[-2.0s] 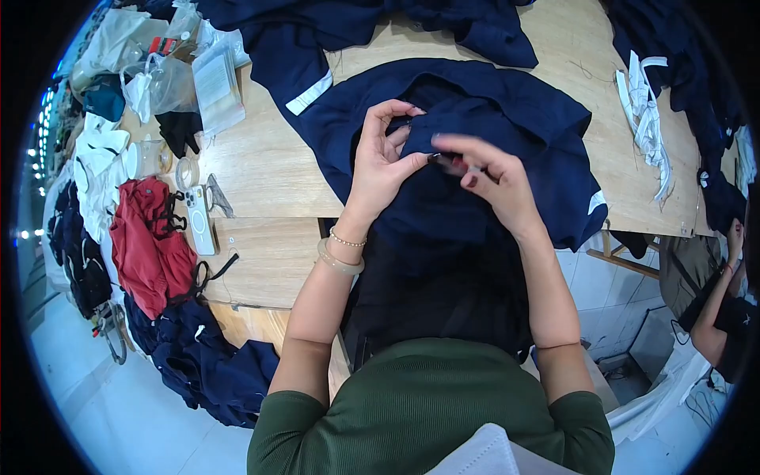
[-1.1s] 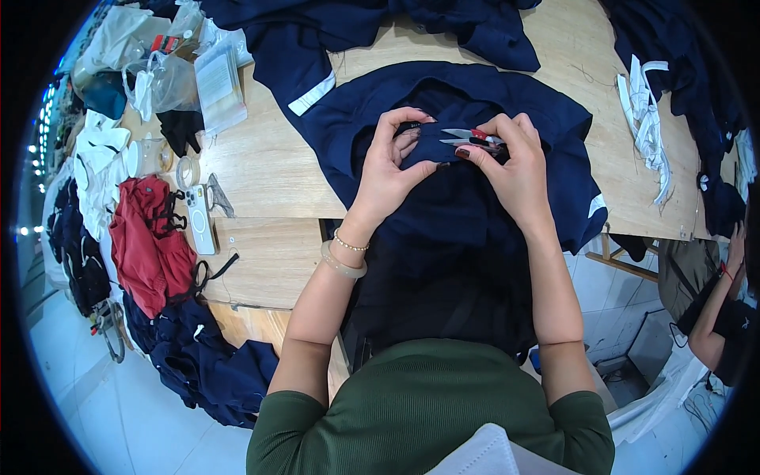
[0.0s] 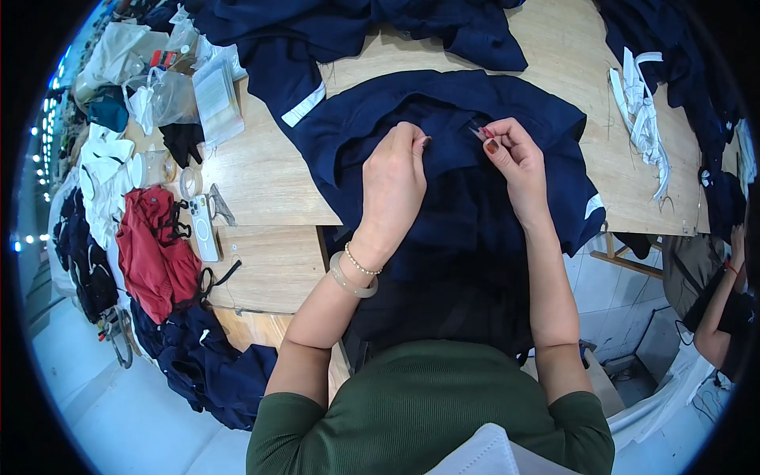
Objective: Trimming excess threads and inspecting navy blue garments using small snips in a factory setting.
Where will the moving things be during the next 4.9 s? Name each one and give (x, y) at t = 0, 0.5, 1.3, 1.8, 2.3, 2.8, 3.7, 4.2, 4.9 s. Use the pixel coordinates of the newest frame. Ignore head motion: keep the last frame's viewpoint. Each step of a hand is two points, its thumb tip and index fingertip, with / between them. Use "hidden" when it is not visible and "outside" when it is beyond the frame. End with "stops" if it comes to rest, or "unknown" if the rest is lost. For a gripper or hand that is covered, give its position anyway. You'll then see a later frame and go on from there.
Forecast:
red thread snips: (484, 134) (482, 140) (482, 141) (468, 134) (484, 124) (491, 132) (495, 135) stops
left hand: (419, 138)/(415, 139) (404, 123)/(408, 122) (426, 130)/(423, 133) (428, 130)/(423, 133) (414, 127)/(413, 129) (435, 138)/(420, 130) (442, 144)/(435, 140) stops
right hand: (483, 139)/(483, 137) (476, 147)/(479, 145) (481, 147)/(496, 140) (468, 144)/(484, 131) (483, 135)/(494, 129) (485, 139)/(496, 135) (489, 141)/(497, 138) stops

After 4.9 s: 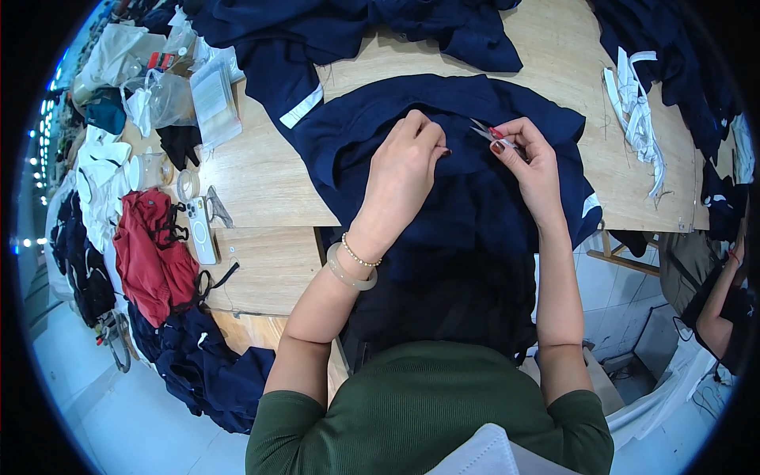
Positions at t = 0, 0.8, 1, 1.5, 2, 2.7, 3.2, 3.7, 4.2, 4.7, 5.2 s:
red thread snips: (496, 137) (476, 146) (470, 145) (466, 145) (494, 129) (469, 145) (459, 144) (456, 147) (466, 140) (505, 102) (453, 138)
left hand: (443, 146)/(437, 139) (433, 135)/(428, 135) (432, 135)/(428, 134) (431, 133)/(427, 133) (390, 109)/(394, 109) (420, 132)/(420, 133) (422, 131)/(421, 130) (423, 130)/(420, 130) (419, 128)/(418, 128) (338, 94)/(333, 71) (446, 197)/(454, 193)
right hand: (490, 143)/(494, 137) (473, 154)/(485, 143) (467, 154)/(478, 142) (463, 153)/(473, 142) (491, 134)/(494, 130) (465, 151)/(473, 140) (452, 153)/(462, 140) (451, 153)/(461, 143) (460, 147)/(471, 136) (509, 103)/(503, 105) (446, 145)/(448, 138)

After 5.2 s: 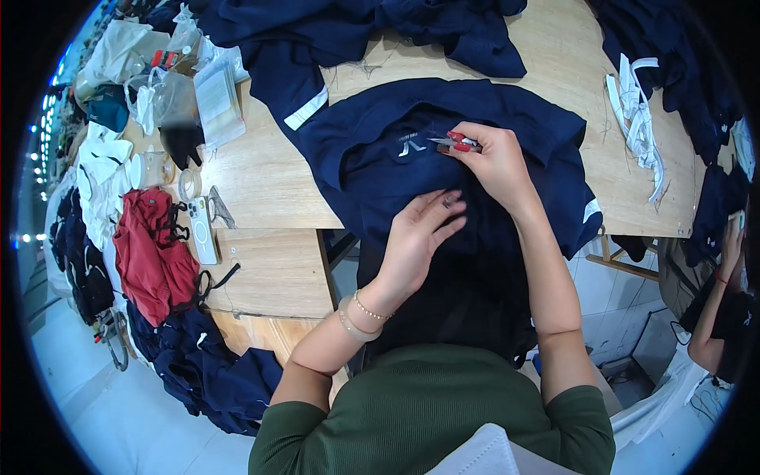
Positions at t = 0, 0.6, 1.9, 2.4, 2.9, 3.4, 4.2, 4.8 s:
red thread snips: (456, 142) (473, 157) (515, 131) (519, 121) (483, 180) (525, 172) (571, 161) (555, 118)
left hand: (449, 201)/(457, 197) (415, 158)/(429, 164) (417, 142)/(436, 145) (417, 143)/(434, 144) (419, 142)/(440, 143) (421, 143)/(437, 142) (430, 134)/(447, 138) (429, 134)/(448, 142)
right hand: (450, 149)/(451, 142) (462, 158)/(456, 136) (495, 152)/(507, 111) (486, 121)/(486, 124) (478, 198)/(463, 213) (494, 166)/(498, 142) (524, 128)/(524, 131) (541, 125)/(552, 120)

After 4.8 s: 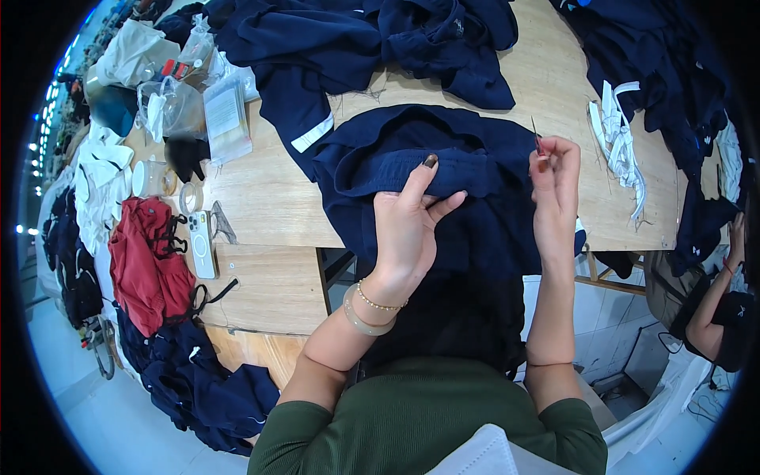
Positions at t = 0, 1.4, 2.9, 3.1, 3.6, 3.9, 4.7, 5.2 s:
navy blue polo shirt: (446, 191) (447, 192) (444, 191) (443, 194) (446, 198) (449, 202) (444, 220) (454, 225)
red thread snips: (539, 145) (490, 178) (551, 156) (593, 160) (559, 160) (536, 156) (564, 153) (568, 149)
left hand: (428, 161)/(444, 169) (433, 163)/(447, 165) (408, 200)/(437, 201) (389, 233)/(405, 246) (365, 174)/(338, 162) (345, 163)/(340, 158) (321, 158)/(326, 165) (392, 155)/(390, 146)
right hand: (526, 152)/(537, 147) (482, 188)/(506, 176) (534, 161)/(548, 153) (569, 157)/(573, 157) (537, 151)/(538, 140) (534, 165)/(539, 148) (551, 150)/(545, 153) (554, 143)/(548, 146)

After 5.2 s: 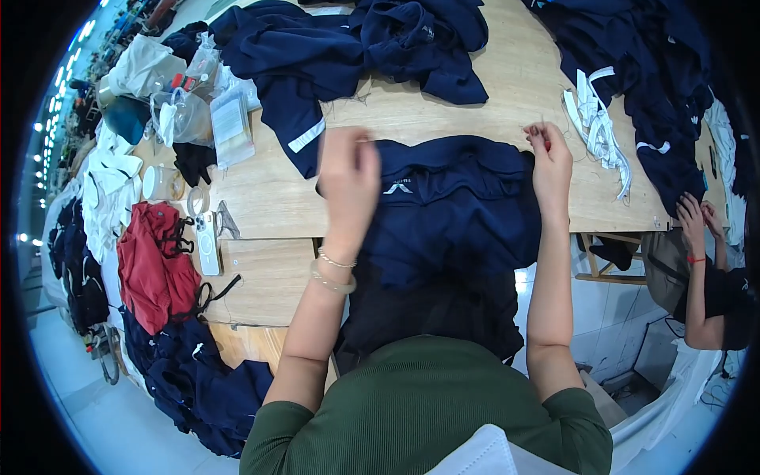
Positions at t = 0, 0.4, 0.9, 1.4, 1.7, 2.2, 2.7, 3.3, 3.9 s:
red thread snips: (543, 134) (512, 124) (512, 125) (475, 153) (469, 152) (494, 140) (495, 158) (470, 152) (561, 143)
left hand: (376, 150)/(374, 141) (438, 171)/(440, 151) (431, 146)/(432, 144) (437, 139)/(433, 123) (439, 138)/(435, 125) (416, 130)/(420, 114) (445, 148)/(444, 146) (440, 142)/(438, 142) (472, 156)/(474, 141)
right hand: (528, 130)/(523, 134) (496, 120)/(484, 126) (512, 127)/(509, 125) (475, 158)/(478, 148) (468, 157)/(472, 147) (491, 148)/(496, 138) (494, 163)/(498, 152) (469, 158)/(471, 150) (561, 149)/(560, 138)

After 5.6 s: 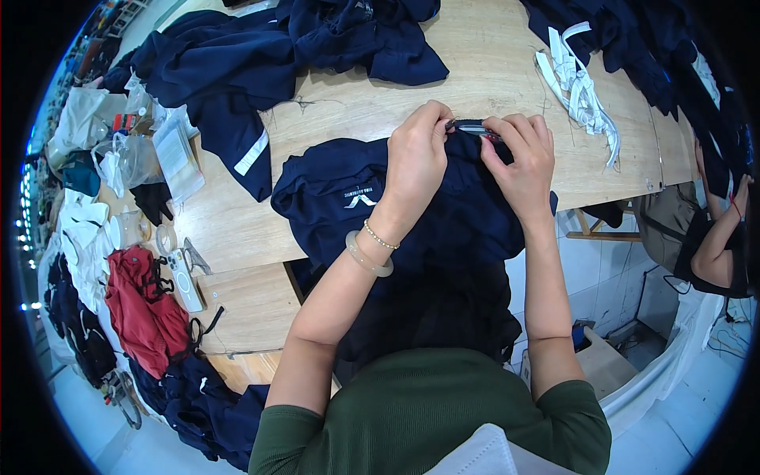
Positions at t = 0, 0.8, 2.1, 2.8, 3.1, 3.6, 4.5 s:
red thread snips: hidden (555, 127) (521, 141) (517, 142) (499, 137) (486, 133) (537, 153)
left hand: (441, 118)/(445, 119) (483, 187)/(467, 172) (463, 145)/(468, 132) (449, 141)/(460, 135) (450, 135)/(460, 128) (451, 132)/(460, 126) (460, 173)/(462, 145)

